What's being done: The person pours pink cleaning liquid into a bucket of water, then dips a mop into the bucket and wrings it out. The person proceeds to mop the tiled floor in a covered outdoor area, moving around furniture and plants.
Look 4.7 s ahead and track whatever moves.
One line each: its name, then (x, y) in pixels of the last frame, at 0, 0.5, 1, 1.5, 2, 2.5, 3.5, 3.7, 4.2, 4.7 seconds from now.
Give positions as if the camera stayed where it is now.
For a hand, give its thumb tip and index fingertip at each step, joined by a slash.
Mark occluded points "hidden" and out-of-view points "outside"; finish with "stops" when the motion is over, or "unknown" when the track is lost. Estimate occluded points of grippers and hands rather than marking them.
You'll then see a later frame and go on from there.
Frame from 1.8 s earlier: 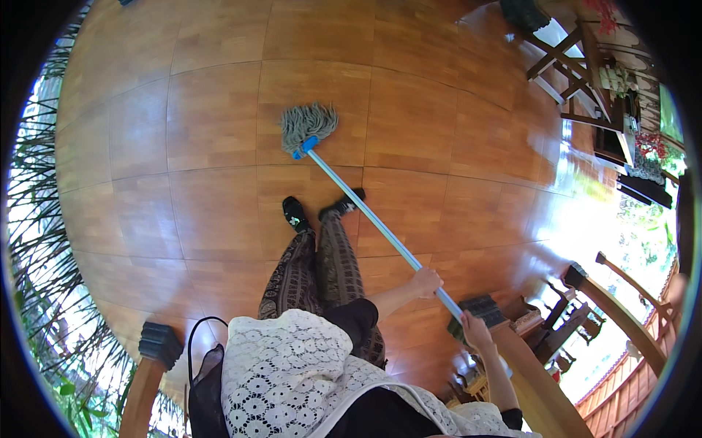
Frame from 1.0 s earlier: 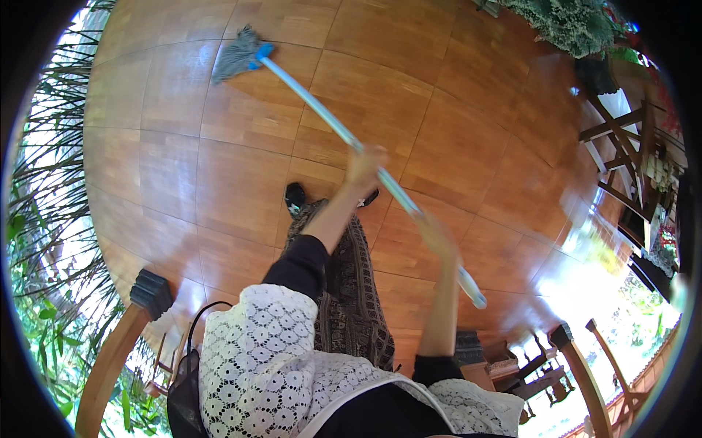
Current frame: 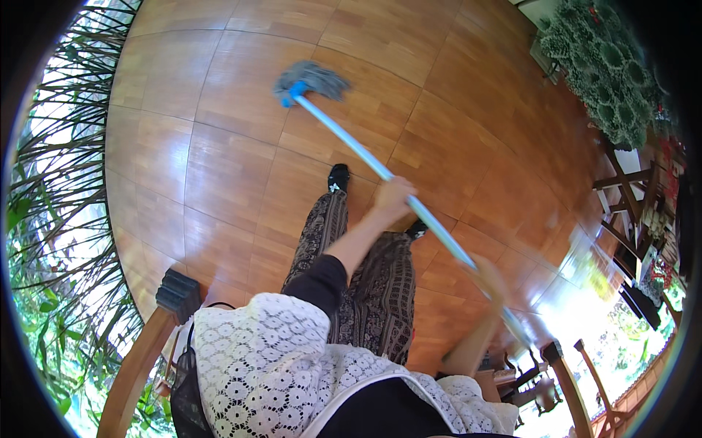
string mop with blue handle: (371, 160) (298, 142) (468, 261) (387, 221) (181, 135) (229, 146) (137, 95) (172, 100) (131, 89) (120, 85)
left hand: (410, 202)/(411, 200) (313, 148)/(312, 143) (483, 300)/(481, 299) (424, 270)/(423, 269) (216, 142)/(208, 126) (282, 203)/(284, 196) (157, 108)/(158, 103) (190, 140)/(190, 139) (138, 122)/(137, 121) (128, 117)/(131, 116)
right hand: (459, 261)/(464, 264) (356, 192)/(357, 204) (508, 352)/(501, 362) (454, 337)/(455, 350) (212, 158)/(224, 166) (289, 227)/(298, 239) (160, 112)/(160, 121) (203, 151)/(204, 165) (127, 132)/(131, 139) (114, 132)/(113, 138)

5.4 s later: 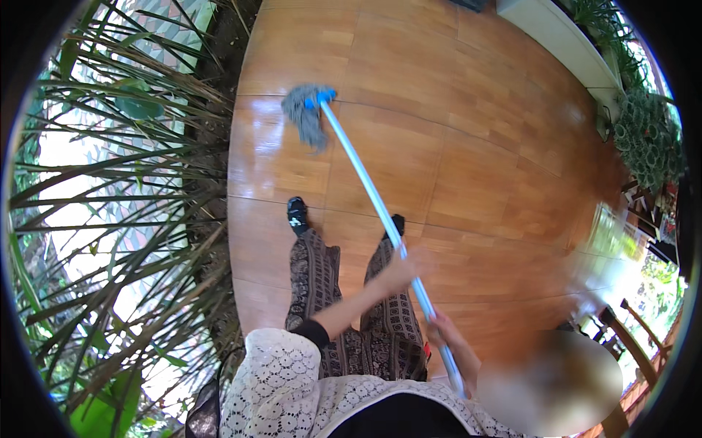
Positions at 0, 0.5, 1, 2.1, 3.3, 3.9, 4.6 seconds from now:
string mop with blue handle: (380, 208) (298, 76) (337, 252) (360, 170) (423, 191) (426, 238) (436, 114)
left hand: (419, 270)/(433, 263) (260, 163)/(248, 144) (364, 308)/(341, 292) (351, 255)/(363, 235) (432, 247)/(432, 251) (423, 319)/(427, 316) (419, 140)/(431, 136)
right hand: (428, 312)/(423, 301) (303, 130)/(309, 133) (356, 394)/(349, 400) (368, 287)/(364, 289) (428, 320)/(411, 320) (431, 369)/(427, 366) (438, 159)/(426, 159)

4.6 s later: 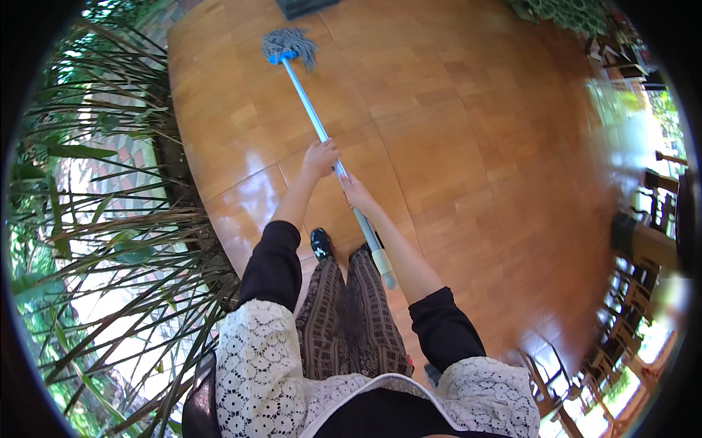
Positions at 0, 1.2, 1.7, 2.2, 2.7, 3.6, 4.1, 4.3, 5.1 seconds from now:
string mop with blue handle: (324, 137) (336, 209) (364, 229) (346, 136) (453, 220) (438, 162) (457, 207) (452, 162) (513, 232)
left hand: (329, 165)/(337, 154) (348, 225)/(346, 220) (381, 262)/(384, 256) (345, 124)/(328, 123) (483, 264)/(459, 251) (454, 208)/(447, 187) (491, 273)/(476, 262) (473, 187)/(459, 178) (549, 301)/(536, 279)
right hand: (342, 174)/(339, 178) (358, 259)/(357, 242) (392, 293)/(395, 282) (355, 138)/(350, 153) (490, 279)/(489, 294) (466, 207)/(465, 222) (495, 275)/(489, 291) (475, 195)/(470, 211) (554, 292)/(553, 303)

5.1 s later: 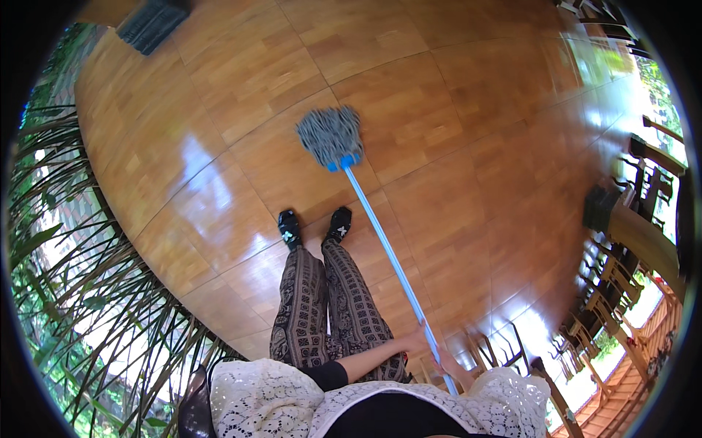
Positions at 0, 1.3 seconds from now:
string mop with blue handle: (393, 257) (361, 78)
left hand: (430, 343)/(420, 314) (381, 174)/(376, 165)
right hand: (435, 337)/(430, 351) (404, 144)/(403, 148)

